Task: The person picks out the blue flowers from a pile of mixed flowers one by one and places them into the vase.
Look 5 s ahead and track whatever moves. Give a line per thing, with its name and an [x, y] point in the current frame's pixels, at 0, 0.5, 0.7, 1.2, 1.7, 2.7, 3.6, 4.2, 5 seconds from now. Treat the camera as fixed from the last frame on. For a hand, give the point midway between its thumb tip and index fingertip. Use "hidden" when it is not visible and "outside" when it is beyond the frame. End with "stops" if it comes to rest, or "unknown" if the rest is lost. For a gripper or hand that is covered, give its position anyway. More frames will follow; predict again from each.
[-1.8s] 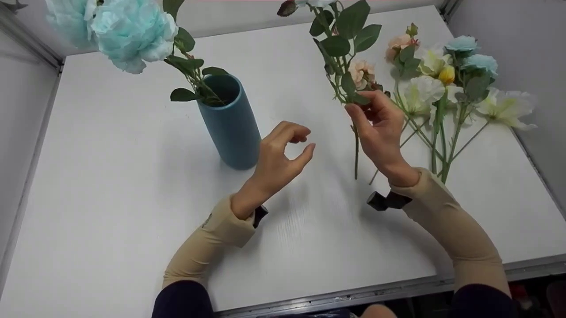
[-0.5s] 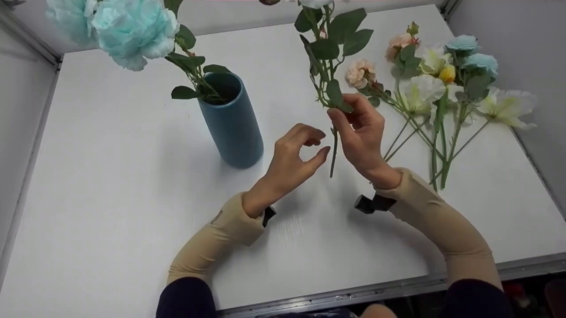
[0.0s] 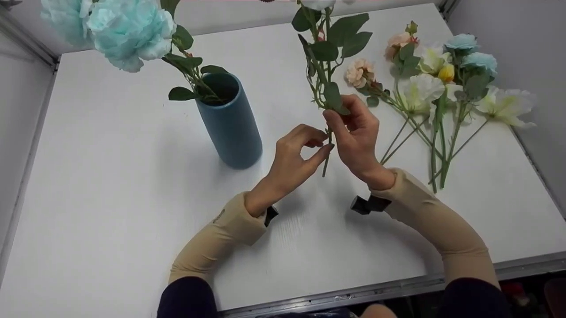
blue flower stem with leaves: [325, 57] [326, 59] [326, 60] [326, 60] [321, 60] [295, 52] [249, 40] [215, 30] [172, 18]
left hand: [333, 145] [331, 143] [329, 143] [328, 145] [324, 145] [311, 136] [280, 119] [257, 105] [218, 68]
right hand: [330, 108] [329, 111] [328, 111] [327, 113] [325, 116] [340, 120] [375, 126] [392, 126] [417, 128]

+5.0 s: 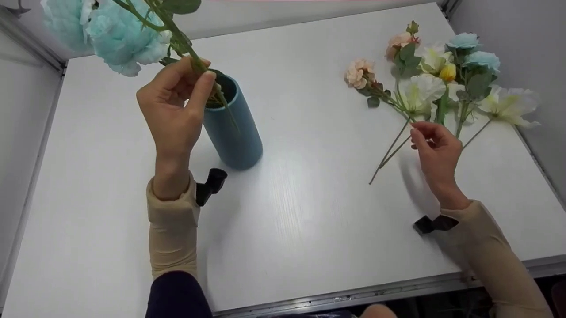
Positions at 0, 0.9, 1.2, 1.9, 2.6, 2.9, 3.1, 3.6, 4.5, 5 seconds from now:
blue flower stem with leaves: [168, 22] [156, 12] [149, 10] [155, 17] [164, 24] [166, 27] [164, 30] [157, 34] [158, 37] [166, 41]
left hand: [214, 70] [194, 45] [187, 41] [199, 61] [206, 70] [210, 74] [213, 78] [216, 81] [219, 87] [228, 103]
right hand: [416, 128] [456, 127] [458, 128] [461, 128] [455, 130] [454, 130] [454, 131] [455, 132] [461, 132] [461, 133]

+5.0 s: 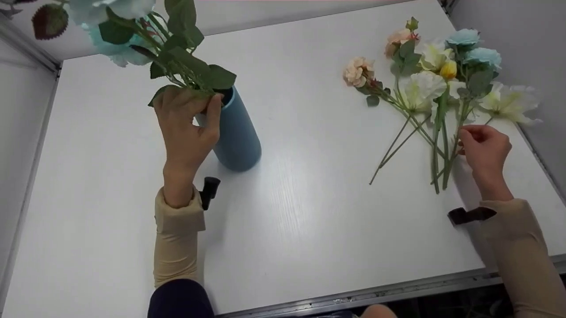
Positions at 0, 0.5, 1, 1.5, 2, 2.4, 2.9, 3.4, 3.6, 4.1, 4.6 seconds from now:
blue flower stem with leaves: [159, 42] [149, 46] [132, 52] [137, 76] [139, 79] [140, 79] [140, 79] [139, 80] [137, 79] [138, 81] [156, 85]
blue flower stem with leaves: [472, 87] [472, 87] [472, 87] [472, 87] [472, 87] [472, 87] [472, 87] [473, 83] [477, 77] [476, 61] [463, 51]
left hand: [224, 105] [226, 107] [223, 103] [216, 90] [214, 90] [220, 91] [215, 91] [210, 97] [206, 99] [199, 112] [225, 119]
right hand: [462, 131] [461, 129] [461, 128] [463, 127] [461, 130] [459, 126] [458, 124] [463, 119] [466, 116] [462, 108] [449, 103]

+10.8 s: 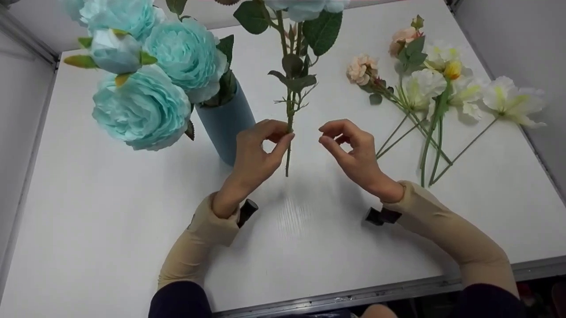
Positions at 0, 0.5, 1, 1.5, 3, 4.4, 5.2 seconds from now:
blue flower stem with leaves: [294, 60] [249, 36] [202, 20] [166, 16] [164, 17] [175, 31] [129, 59]
left hand: [296, 135] [270, 116] [236, 93] [202, 53] [198, 57] [216, 77] [208, 77]
right hand: [324, 136] [320, 141] [309, 141] [297, 139] [247, 107] stops

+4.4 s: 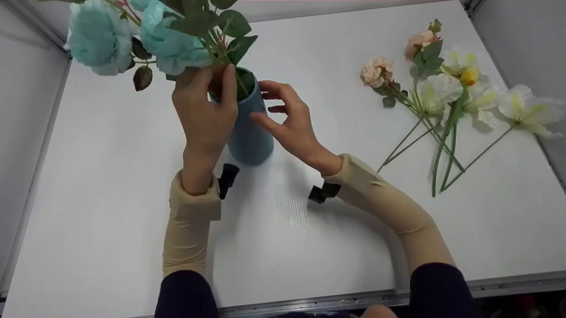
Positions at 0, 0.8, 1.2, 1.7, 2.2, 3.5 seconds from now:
blue flower stem with leaves: [199, 25] [153, 51] [160, 52] [168, 56] [176, 54] [203, 66]

